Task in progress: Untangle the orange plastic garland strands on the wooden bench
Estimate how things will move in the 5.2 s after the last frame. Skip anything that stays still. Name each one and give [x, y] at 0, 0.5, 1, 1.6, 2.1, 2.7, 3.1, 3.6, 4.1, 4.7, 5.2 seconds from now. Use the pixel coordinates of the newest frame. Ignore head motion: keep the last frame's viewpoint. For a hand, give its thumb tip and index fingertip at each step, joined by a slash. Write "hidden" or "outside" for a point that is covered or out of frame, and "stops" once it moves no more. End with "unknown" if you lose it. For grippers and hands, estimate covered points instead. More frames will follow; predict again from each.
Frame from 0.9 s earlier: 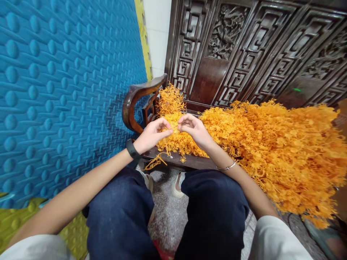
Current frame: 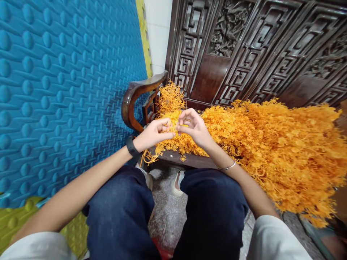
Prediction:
left hand: [179, 135]/[167, 132] [171, 128]/[167, 126] [173, 126]/[168, 133] [168, 132]/[161, 137] [169, 125]/[165, 131] [163, 125]/[163, 131] [162, 119]/[162, 131] [163, 128]/[159, 126] [167, 126]/[159, 135] stops
right hand: [176, 127]/[182, 119] [177, 127]/[177, 125] [179, 125]/[173, 120] [172, 131]/[171, 130] [174, 122]/[174, 118] [192, 121]/[194, 120] [183, 122]/[183, 117] [165, 121]/[166, 132] [162, 131]/[166, 129] [165, 126]/[169, 128] [169, 130]/[172, 129]

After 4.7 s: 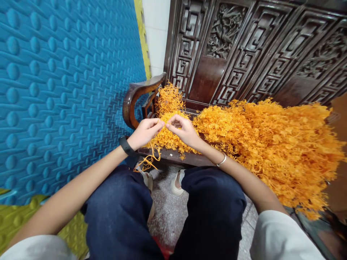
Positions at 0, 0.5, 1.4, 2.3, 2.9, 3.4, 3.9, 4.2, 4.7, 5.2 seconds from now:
orange plastic garland strand: [152, 153] [152, 154] [154, 155] [148, 158] [150, 149] [147, 152] [164, 149] [161, 149] [160, 151] [150, 161]
left hand: [166, 123]/[158, 132] [165, 123]/[158, 132] [168, 117]/[163, 127] [160, 115]/[156, 126] [158, 123]/[159, 124] [163, 122]/[163, 125] [162, 119]/[158, 121] [159, 114]/[158, 122] [168, 129]/[164, 125] [168, 130]/[166, 139]
right hand: [165, 125]/[169, 126] [169, 128]/[171, 128] [169, 119]/[173, 121] [193, 113]/[192, 114] [187, 119]/[184, 117] [179, 117]/[178, 114] [160, 138]/[160, 131] [162, 132]/[165, 132] [165, 128]/[164, 123] [167, 127]/[170, 124]

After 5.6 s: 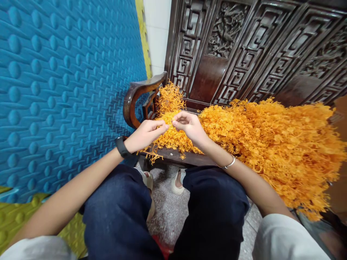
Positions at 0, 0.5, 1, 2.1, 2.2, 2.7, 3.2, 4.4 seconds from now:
orange plastic garland strand: [152, 152] [146, 150] [154, 141] [153, 144] [152, 145] [148, 150] [149, 148] [159, 143]
left hand: [170, 128]/[158, 137] [162, 126]/[157, 133] [161, 116]/[162, 121] [167, 127]/[159, 130] [168, 128]/[159, 130] [168, 134]/[159, 140] [170, 121]/[162, 130] [165, 118]/[169, 127]
right hand: [176, 119]/[180, 119] [191, 123]/[194, 120] [179, 114]/[178, 111] [166, 124]/[168, 120] [165, 125]/[167, 122] [167, 136]/[168, 128] [173, 113]/[183, 110] [175, 113]/[175, 112]

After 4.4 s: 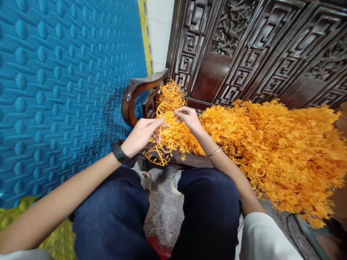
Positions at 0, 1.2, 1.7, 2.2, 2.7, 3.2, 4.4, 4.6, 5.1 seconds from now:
orange plastic garland strand: [159, 144] [158, 124] [158, 126] [163, 116] [158, 138] [147, 126] [196, 146] [171, 122] [154, 139]
left hand: [167, 118]/[170, 128] [169, 125]/[165, 128] [172, 128]/[168, 132] [177, 122]/[172, 126] [169, 138]/[165, 141] [161, 121]/[162, 126] [161, 113]/[174, 122] [169, 135]/[172, 126] [166, 130]/[168, 126]
right hand: [176, 112]/[176, 112] [166, 120]/[169, 118] [166, 123]/[170, 123] [181, 108]/[182, 109] [187, 115]/[189, 113] [180, 120]/[179, 109] [190, 96]/[181, 98] [190, 97]/[182, 93] [217, 97]/[215, 84]

